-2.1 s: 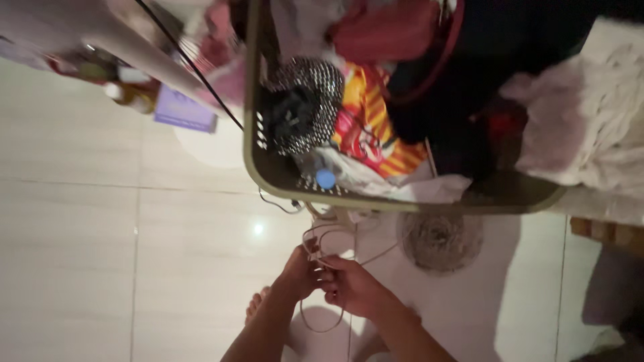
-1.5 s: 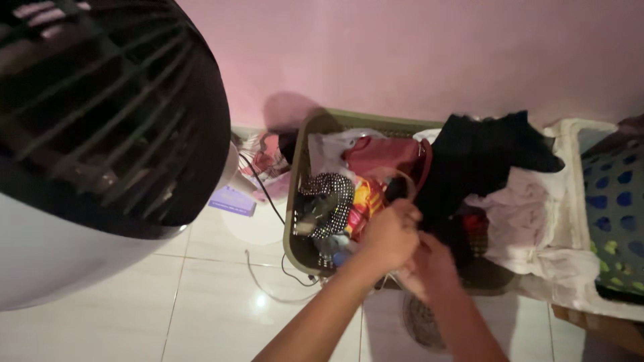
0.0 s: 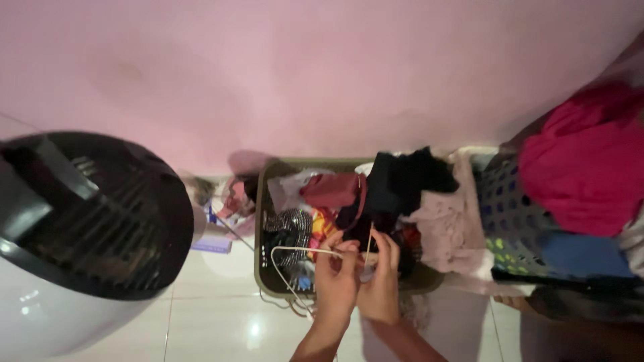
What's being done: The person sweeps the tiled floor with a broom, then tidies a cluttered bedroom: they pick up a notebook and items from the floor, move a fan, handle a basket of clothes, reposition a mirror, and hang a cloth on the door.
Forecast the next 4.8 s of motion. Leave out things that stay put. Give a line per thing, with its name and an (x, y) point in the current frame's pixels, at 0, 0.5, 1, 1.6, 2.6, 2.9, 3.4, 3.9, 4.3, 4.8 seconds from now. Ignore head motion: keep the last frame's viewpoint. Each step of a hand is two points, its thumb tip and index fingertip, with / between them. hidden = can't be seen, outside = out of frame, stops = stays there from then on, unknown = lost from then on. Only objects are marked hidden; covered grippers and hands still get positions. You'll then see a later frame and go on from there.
white cable: (317, 251) (358, 231) (306, 196) (314, 176) (314, 176) (314, 176) (314, 176) (339, 213) (345, 228) (326, 262)
small red handbag: (332, 190) (332, 190) (332, 190) (331, 194) (343, 195) (346, 181) (332, 187) (321, 183) stops
left hand: (351, 250)/(343, 237) (370, 257)/(369, 256) (335, 260)/(326, 263) (338, 205)/(339, 204) (315, 207)/(313, 210) (323, 177)/(320, 165) (304, 188)/(306, 178) (353, 260)/(339, 232) (367, 252)/(355, 234) (390, 329)/(394, 320)
right hand: (354, 267)/(376, 232) (378, 274)/(382, 252) (367, 227)/(379, 213) (312, 252)/(306, 246) (355, 203)/(356, 200) (364, 192)/(362, 180) (382, 242)/(384, 235) (362, 299)/(373, 282) (339, 288)/(347, 278) (436, 326)/(456, 305)

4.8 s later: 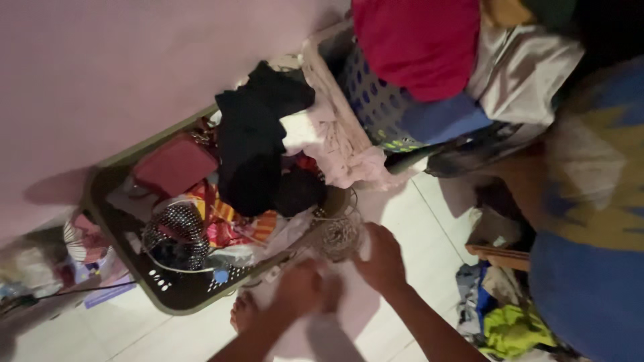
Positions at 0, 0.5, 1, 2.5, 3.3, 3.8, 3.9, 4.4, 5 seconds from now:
left hand: (317, 278)/(319, 266) (333, 248)/(332, 249) (321, 254)/(314, 239) outside outside outside outside outside outside
right hand: (354, 254)/(364, 223) (381, 252)/(391, 232) (418, 258)/(426, 241) unknown

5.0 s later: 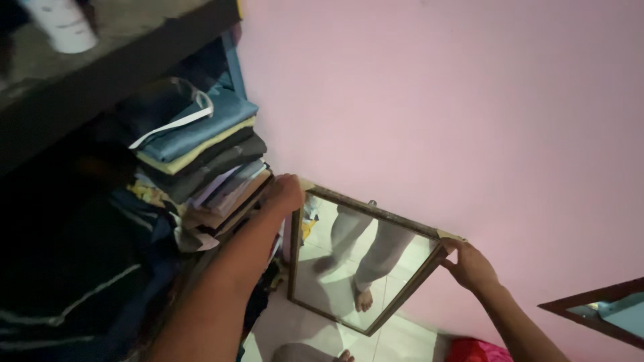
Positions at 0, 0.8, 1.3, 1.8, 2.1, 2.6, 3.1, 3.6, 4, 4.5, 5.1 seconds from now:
framed rectangular mirror: (360, 261) (353, 265) (347, 265) (321, 254) stops
mattress with red floral sheet: (478, 351) (478, 351) (478, 351) (478, 351) (478, 351) (478, 351) (478, 351) (478, 351) outside outside outside
left hand: (299, 192)/(295, 185) (305, 206)/(297, 197) (300, 206)/(294, 199) (338, 293)/(327, 291) (407, 312)/(393, 310) (472, 350)/(461, 342) (464, 337)/(454, 332) (451, 346)/(446, 346) (439, 337)/(439, 339) (452, 348)/(448, 347) outside
right hand: (438, 260)/(443, 247) (430, 252)/(441, 253) (423, 251)/(431, 254) (437, 348)/(459, 353) outside outside outside outside outside outside outside

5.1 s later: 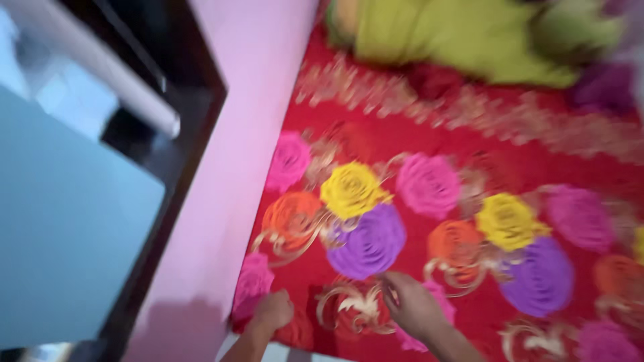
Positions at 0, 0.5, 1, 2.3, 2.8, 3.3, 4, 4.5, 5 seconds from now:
mattress with red floral sheet: (443, 191) (443, 191) (443, 191) (468, 312) (463, 315) (472, 295) (333, 114) stops
left hand: (286, 305)/(283, 302) outside outside outside (430, 360)/(429, 358) outside outside/(548, 360) outside outside
right hand: (384, 291)/(380, 276) outside outside outside outside outside outside outside outside

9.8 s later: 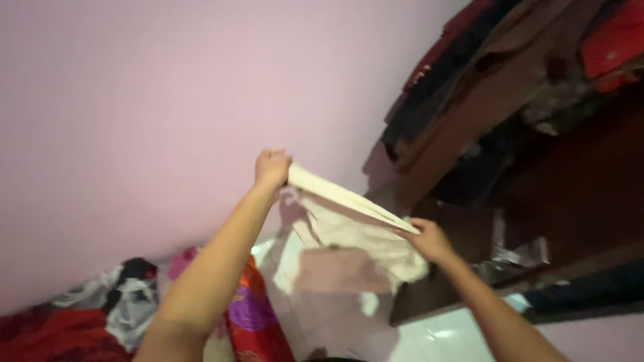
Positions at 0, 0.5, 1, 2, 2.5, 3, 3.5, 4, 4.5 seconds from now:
cream towel: (347, 226) (355, 230) (344, 179) (330, 284) (317, 238) (366, 254) (419, 251) (484, 207) (465, 231)
left hand: (290, 156)/(289, 153) (248, 163)/(252, 174) (334, 196)/(349, 207) (220, 234)/(217, 239) (217, 169)/(220, 159) (362, 279)/(364, 271) (448, 219)/(448, 202) (524, 195)/(522, 201) (505, 205)/(513, 205)
right hand: (395, 232)/(398, 231) (445, 200)/(438, 190) (355, 250)/(370, 232) (447, 295)/(444, 276) (435, 242)/(437, 241) (373, 251)/(370, 259) (451, 225)/(464, 222) (492, 249)/(541, 225) (510, 228)/(524, 210)

